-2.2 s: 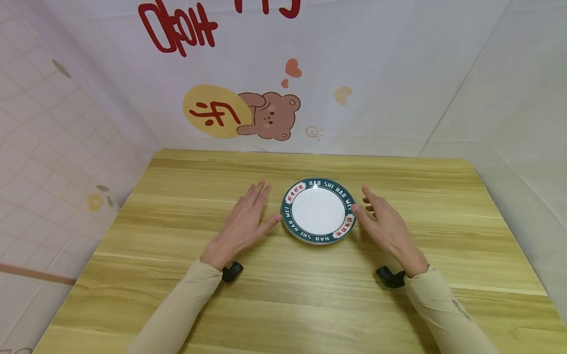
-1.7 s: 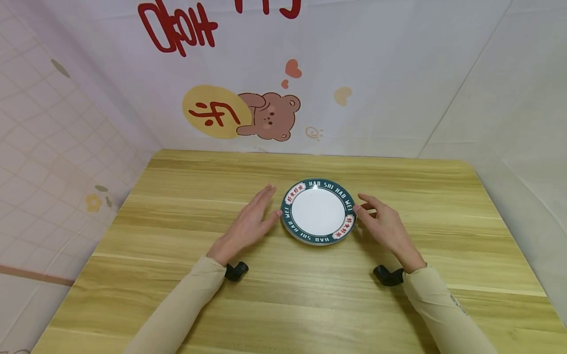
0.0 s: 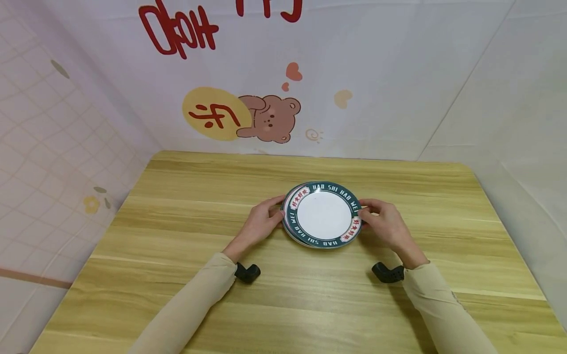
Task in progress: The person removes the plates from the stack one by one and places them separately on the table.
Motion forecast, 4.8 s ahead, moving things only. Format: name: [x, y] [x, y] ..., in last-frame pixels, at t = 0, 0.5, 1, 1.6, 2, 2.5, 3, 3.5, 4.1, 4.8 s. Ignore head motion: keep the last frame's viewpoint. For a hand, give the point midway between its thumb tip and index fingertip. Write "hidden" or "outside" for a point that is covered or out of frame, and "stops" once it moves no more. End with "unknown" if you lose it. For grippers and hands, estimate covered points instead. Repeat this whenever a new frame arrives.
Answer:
green-rimmed plate with lettering: [323, 214] [327, 213] [334, 210] [349, 208] [363, 207] [377, 201] [387, 199] [394, 198] [398, 204] [393, 205]
right hand: [360, 208] [364, 208] [372, 206] [386, 203] [400, 202] [416, 199] [425, 199] [431, 200] stops

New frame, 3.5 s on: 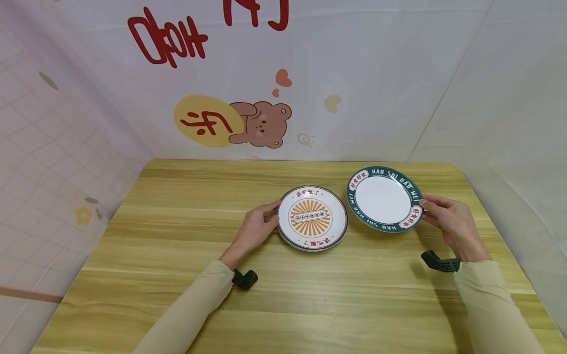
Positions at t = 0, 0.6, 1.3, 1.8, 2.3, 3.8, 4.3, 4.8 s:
right hand: [421, 199] [425, 202] [422, 201] [419, 202] [422, 201] [377, 212] [357, 214] [350, 213]

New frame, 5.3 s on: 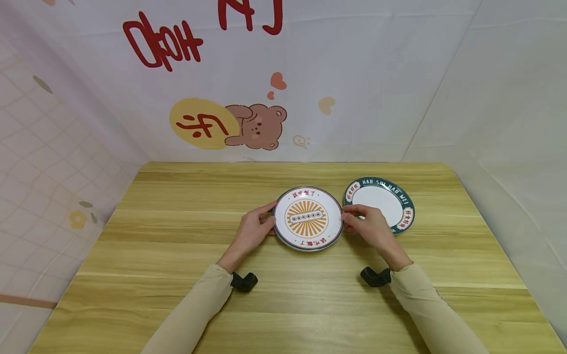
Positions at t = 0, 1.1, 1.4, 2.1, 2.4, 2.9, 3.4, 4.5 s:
orange sunburst plate: [308, 217] [308, 218] [310, 218] [312, 219] [314, 219] [318, 220] [327, 223] [357, 234]
right hand: [344, 213] [342, 215] [344, 214] [348, 213] [348, 213] [354, 214] [364, 215] [395, 226]

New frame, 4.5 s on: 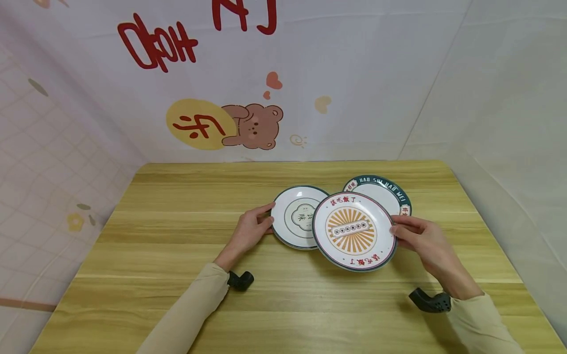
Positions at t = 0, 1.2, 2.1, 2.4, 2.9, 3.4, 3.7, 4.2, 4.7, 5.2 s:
orange sunburst plate: [354, 231] [381, 255] [397, 270] [401, 273] [406, 276] stops
right hand: [393, 223] [419, 244] [432, 253] [434, 255] [438, 258] [436, 260] [436, 259] [438, 255] [442, 236] [420, 223]

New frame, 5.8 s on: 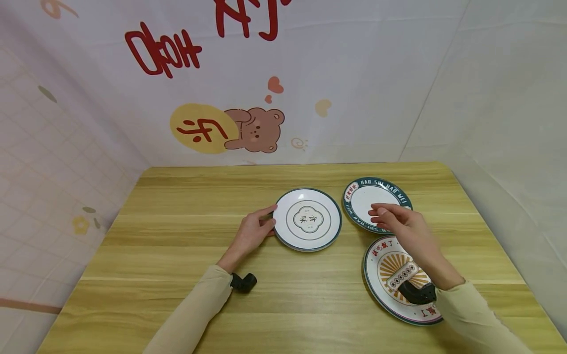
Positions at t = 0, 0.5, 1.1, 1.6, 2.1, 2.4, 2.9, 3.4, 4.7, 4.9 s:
right hand: [377, 209] [354, 202] [344, 200] [341, 206] [340, 210] [340, 210] [339, 211] [338, 212] [333, 211] [332, 211]

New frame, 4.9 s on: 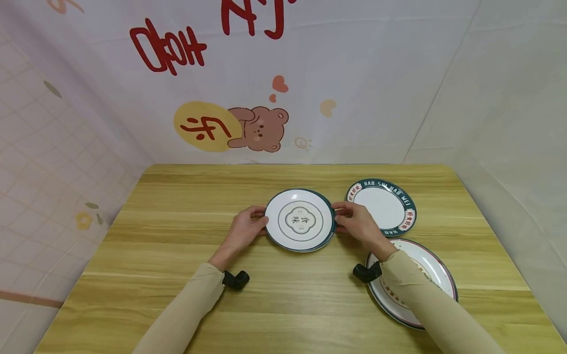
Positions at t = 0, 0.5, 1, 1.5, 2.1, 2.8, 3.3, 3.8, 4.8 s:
white plate with flower emblem: [299, 220] [299, 220] [297, 221] [295, 222] [283, 220] [262, 213] [250, 208] [238, 204] [232, 202]
left hand: [268, 214] [267, 217] [265, 219] [262, 219] [250, 217] [228, 214] [216, 210] [206, 207] [201, 201]

